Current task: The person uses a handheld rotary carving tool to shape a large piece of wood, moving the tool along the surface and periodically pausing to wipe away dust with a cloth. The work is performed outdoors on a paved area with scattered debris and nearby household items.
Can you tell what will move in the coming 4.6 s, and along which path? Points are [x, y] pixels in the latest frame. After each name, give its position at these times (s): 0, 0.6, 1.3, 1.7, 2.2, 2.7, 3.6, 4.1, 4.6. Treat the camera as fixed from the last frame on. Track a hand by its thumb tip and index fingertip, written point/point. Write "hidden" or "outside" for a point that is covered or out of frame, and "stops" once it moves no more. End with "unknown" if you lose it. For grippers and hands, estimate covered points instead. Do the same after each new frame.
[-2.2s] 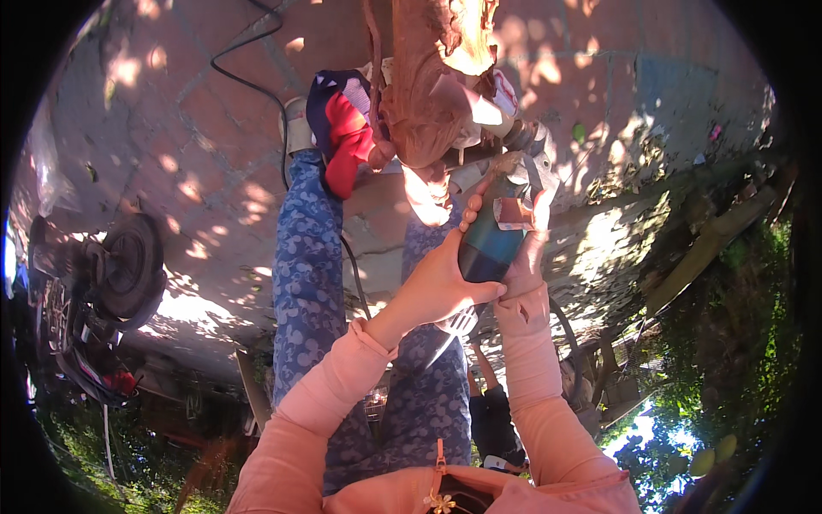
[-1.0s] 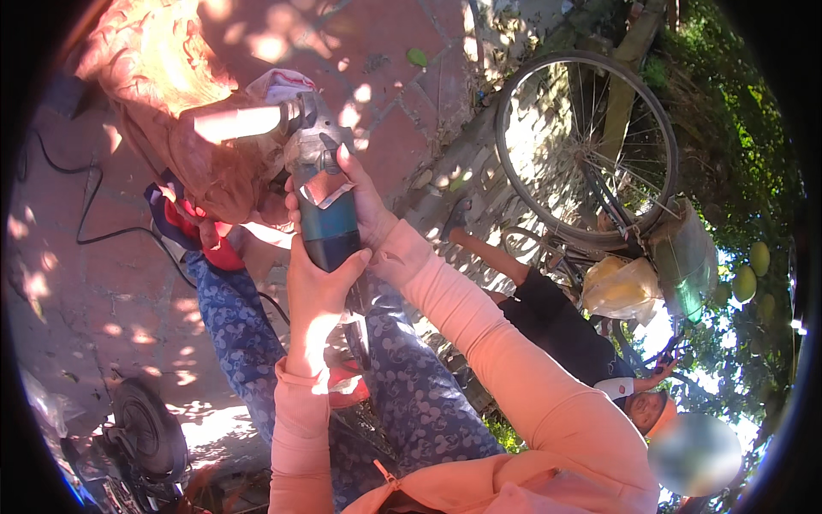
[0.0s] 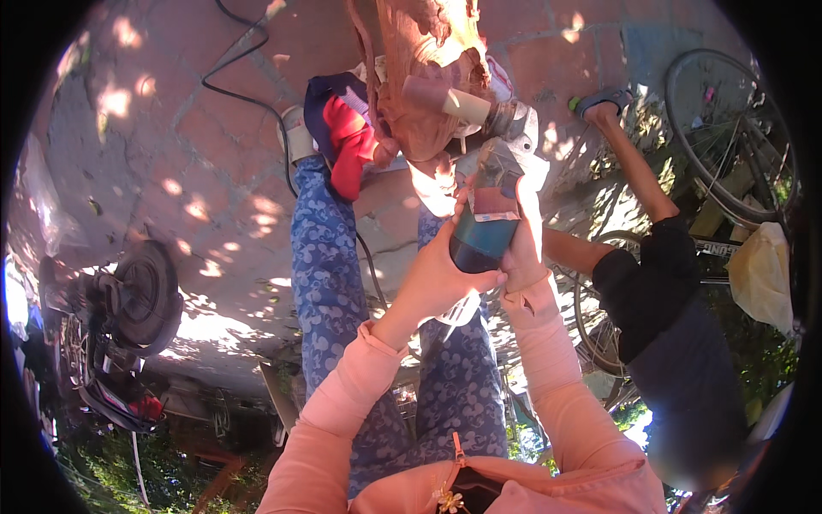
teal angle grinder with sanding drum: [493, 203] [500, 199] [498, 200] [489, 188] [479, 202] [482, 211] [510, 203] [512, 210] [503, 208]
left hand: [498, 276]/[476, 225] [499, 274]/[475, 220] [494, 285]/[491, 221] [481, 278]/[487, 215] [476, 290]/[485, 227] [485, 299]/[492, 234] [522, 280]/[509, 221] [529, 280]/[511, 223] [518, 275]/[495, 224]
right hand: [522, 177]/[469, 180] [519, 177]/[477, 171] [526, 168]/[485, 167] [510, 158]/[475, 155] [498, 174]/[482, 162] [495, 177]/[483, 164] [528, 167]/[501, 163] [535, 176]/[501, 173] [532, 174]/[488, 175]

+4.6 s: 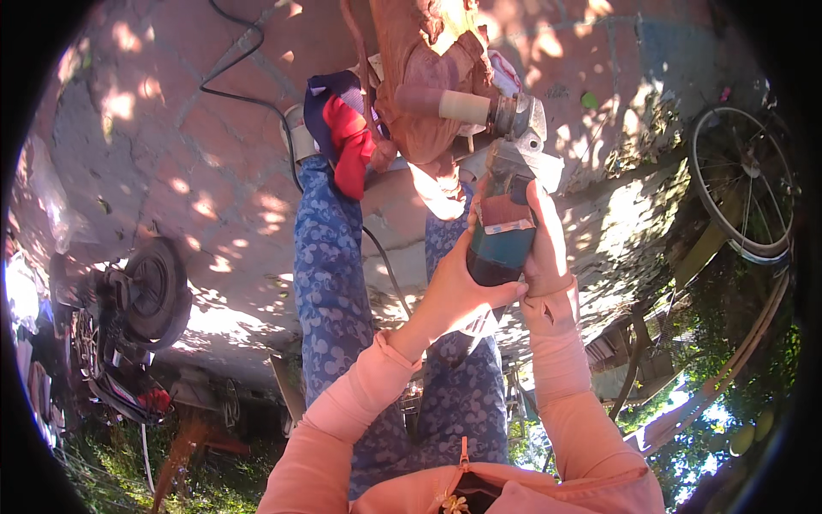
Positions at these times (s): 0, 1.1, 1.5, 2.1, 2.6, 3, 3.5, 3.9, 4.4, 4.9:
teal angle grinder with sanding drum: [506, 213] [493, 204] [488, 205] [464, 227] [500, 286] [497, 341] [473, 386] [445, 386] [98, 352] [186, 360]
left hand: [520, 286]/[498, 229] [493, 282]/[455, 235] [476, 288]/[437, 224] [440, 312]/[415, 239] [484, 358]/[467, 293] [371, 226]/[355, 194] [206, 266]/[206, 253] [175, 250]/[180, 231] [55, 209]/[60, 156] unknown
right hand: [537, 177]/[492, 178] [532, 176]/[473, 176] [533, 184]/[474, 168] [516, 208]/[445, 191] [567, 273]/[490, 240] [569, 340]/[510, 298] [530, 388]/[484, 352] [514, 400]/[474, 355] [234, 385]/[91, 272] [331, 412]/[217, 293]

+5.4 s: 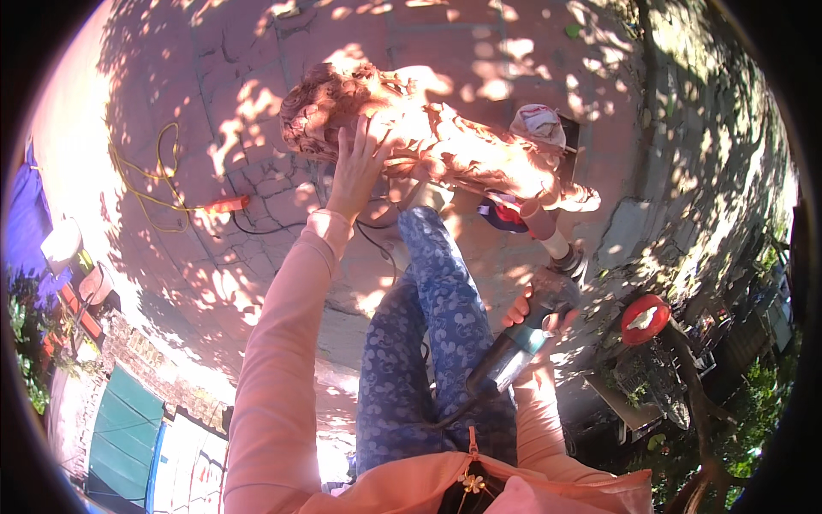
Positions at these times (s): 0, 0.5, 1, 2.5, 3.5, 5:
teal angle grinder with sanding drum: [528, 333] [534, 320] [528, 319] [493, 348] [473, 334] [459, 338]
large carved wooden sculpture: [424, 139] [424, 139] [424, 139] [441, 141] [557, 208] [505, 168]
left hand: [371, 167]/[391, 137] [365, 168]/[385, 152] [359, 168]/[380, 140] [574, 209]/[575, 183] [578, 251]/[596, 225] [564, 224]/[570, 220]
right hand: [584, 313]/[531, 295] [588, 302]/[537, 279] [578, 309]/[534, 281] [512, 369]/[514, 339] [496, 359]/[499, 317] [472, 371]/[478, 323]

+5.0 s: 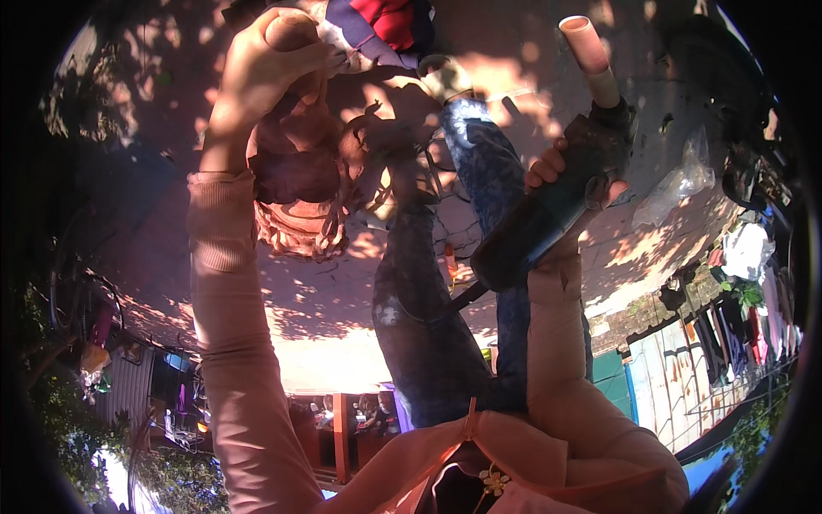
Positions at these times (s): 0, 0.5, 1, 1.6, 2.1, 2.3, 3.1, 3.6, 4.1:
teal angle grinder with sanding drum: [559, 199] [562, 196] [566, 193] [584, 159] [583, 136] [579, 116] [582, 179] [580, 195] [586, 192]
large carved wooden sculpture: [302, 161] [316, 127] [327, 115] [302, 192] [260, 260] [260, 248] [292, 129] [295, 114] [291, 130]
left hand: [317, 47]/[312, 28] outside outside [290, 181]/[276, 136] [229, 322]/[202, 281] [223, 273]/[198, 233] [288, 1]/outside outside outside
right hand: [633, 195]/[559, 140] [637, 193]/[570, 139] [636, 192]/[568, 138] [655, 160]/[586, 104] [654, 129]/[594, 70] [657, 108]/[592, 53] [639, 181]/[580, 130] [630, 204]/[580, 151] [636, 189]/[589, 146]

